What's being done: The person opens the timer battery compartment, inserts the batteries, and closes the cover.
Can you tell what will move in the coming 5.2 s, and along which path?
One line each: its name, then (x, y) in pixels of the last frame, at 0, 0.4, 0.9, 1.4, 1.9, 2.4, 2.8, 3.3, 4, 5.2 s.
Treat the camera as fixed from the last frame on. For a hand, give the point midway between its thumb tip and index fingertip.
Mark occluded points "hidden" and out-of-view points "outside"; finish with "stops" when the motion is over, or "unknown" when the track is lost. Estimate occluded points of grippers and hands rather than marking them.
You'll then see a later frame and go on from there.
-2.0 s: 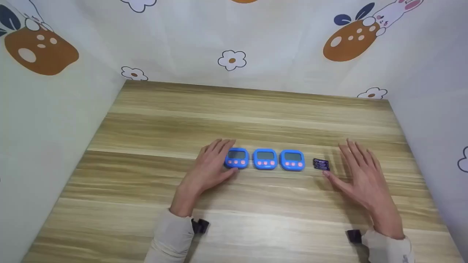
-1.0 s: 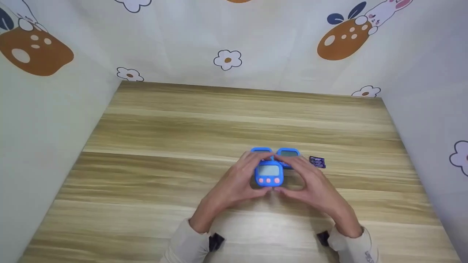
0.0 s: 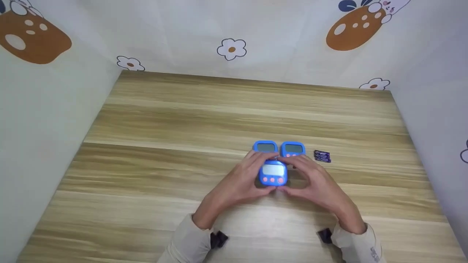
right hand: (277, 176) (279, 177) (280, 174) (282, 175) (283, 175) (288, 174) (291, 172) (284, 173) (282, 176) (274, 182)

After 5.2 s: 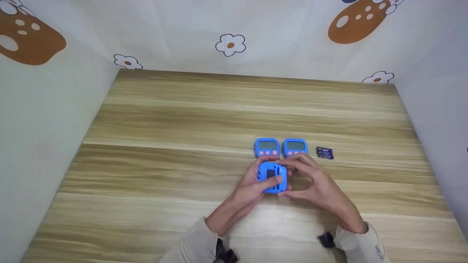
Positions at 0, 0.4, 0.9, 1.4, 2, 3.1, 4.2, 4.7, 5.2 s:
blue battery cover: (283, 179) (283, 178) (300, 174) stops
purple AAA battery: (325, 156) (325, 156) (325, 156) (325, 159) (325, 162) (285, 172) stops
left hand: (277, 169) (276, 167) (268, 162) (268, 162) (268, 163) (276, 167) (276, 172) stops
right hand: (276, 181) (280, 179) (297, 178) (318, 164) (324, 165) (285, 179) (281, 173) (283, 172) (300, 177)

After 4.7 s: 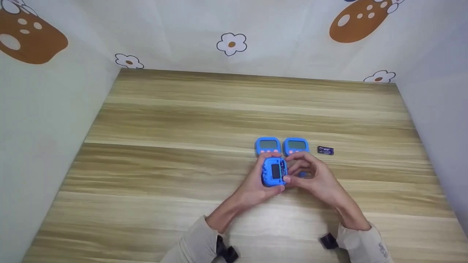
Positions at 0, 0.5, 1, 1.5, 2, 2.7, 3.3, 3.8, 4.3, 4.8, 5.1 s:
blue battery cover: (303, 175) (303, 175) (304, 175) (296, 173) (288, 170) (284, 173) (283, 173) (283, 175) hidden hidden hidden
right hand: (284, 171) (301, 176) (299, 178) (295, 176) (286, 173) (284, 175) (285, 177) (285, 179) (286, 173) (283, 176) (283, 177)

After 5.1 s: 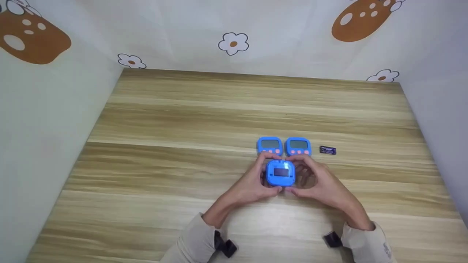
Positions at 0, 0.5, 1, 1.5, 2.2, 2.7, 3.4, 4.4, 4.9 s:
blue digital timer: (281, 173) (286, 176) (278, 172) (279, 173) (248, 147) stops
blue digital timer: (270, 145) (270, 145) (270, 145) (270, 145) (270, 145) (270, 145) (272, 151) (278, 170) (282, 171)
left hand: (278, 176) (285, 180) (281, 173) (280, 174) (241, 147) (256, 145) (269, 153) (275, 173) (279, 175)
right hand: (285, 177) (285, 179) (287, 175) (285, 175) (283, 175) (284, 174) (289, 168) (286, 173) (288, 173)

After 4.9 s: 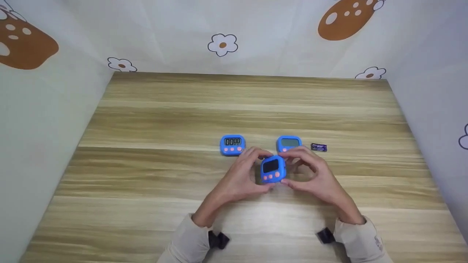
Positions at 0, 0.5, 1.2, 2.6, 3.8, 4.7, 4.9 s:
left hand: (271, 173) (273, 173) (265, 165) (272, 166) stops
right hand: (279, 171) (277, 173) (287, 164) (273, 177) stops

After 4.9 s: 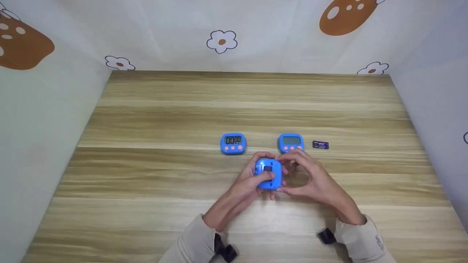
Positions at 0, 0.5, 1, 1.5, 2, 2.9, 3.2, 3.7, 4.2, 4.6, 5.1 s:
blue battery cover: (278, 175) (281, 174) (281, 171) (302, 171) stops
purple AAA battery: (321, 147) (321, 147) (321, 147) (321, 147) (321, 147) (320, 152) (318, 152) (284, 166) (279, 170) (277, 168) (276, 168)
right hand: (275, 177) (275, 177) (282, 172) (299, 173) (306, 167) (321, 157) (319, 157) (287, 170) (280, 178) (277, 177) (277, 168)

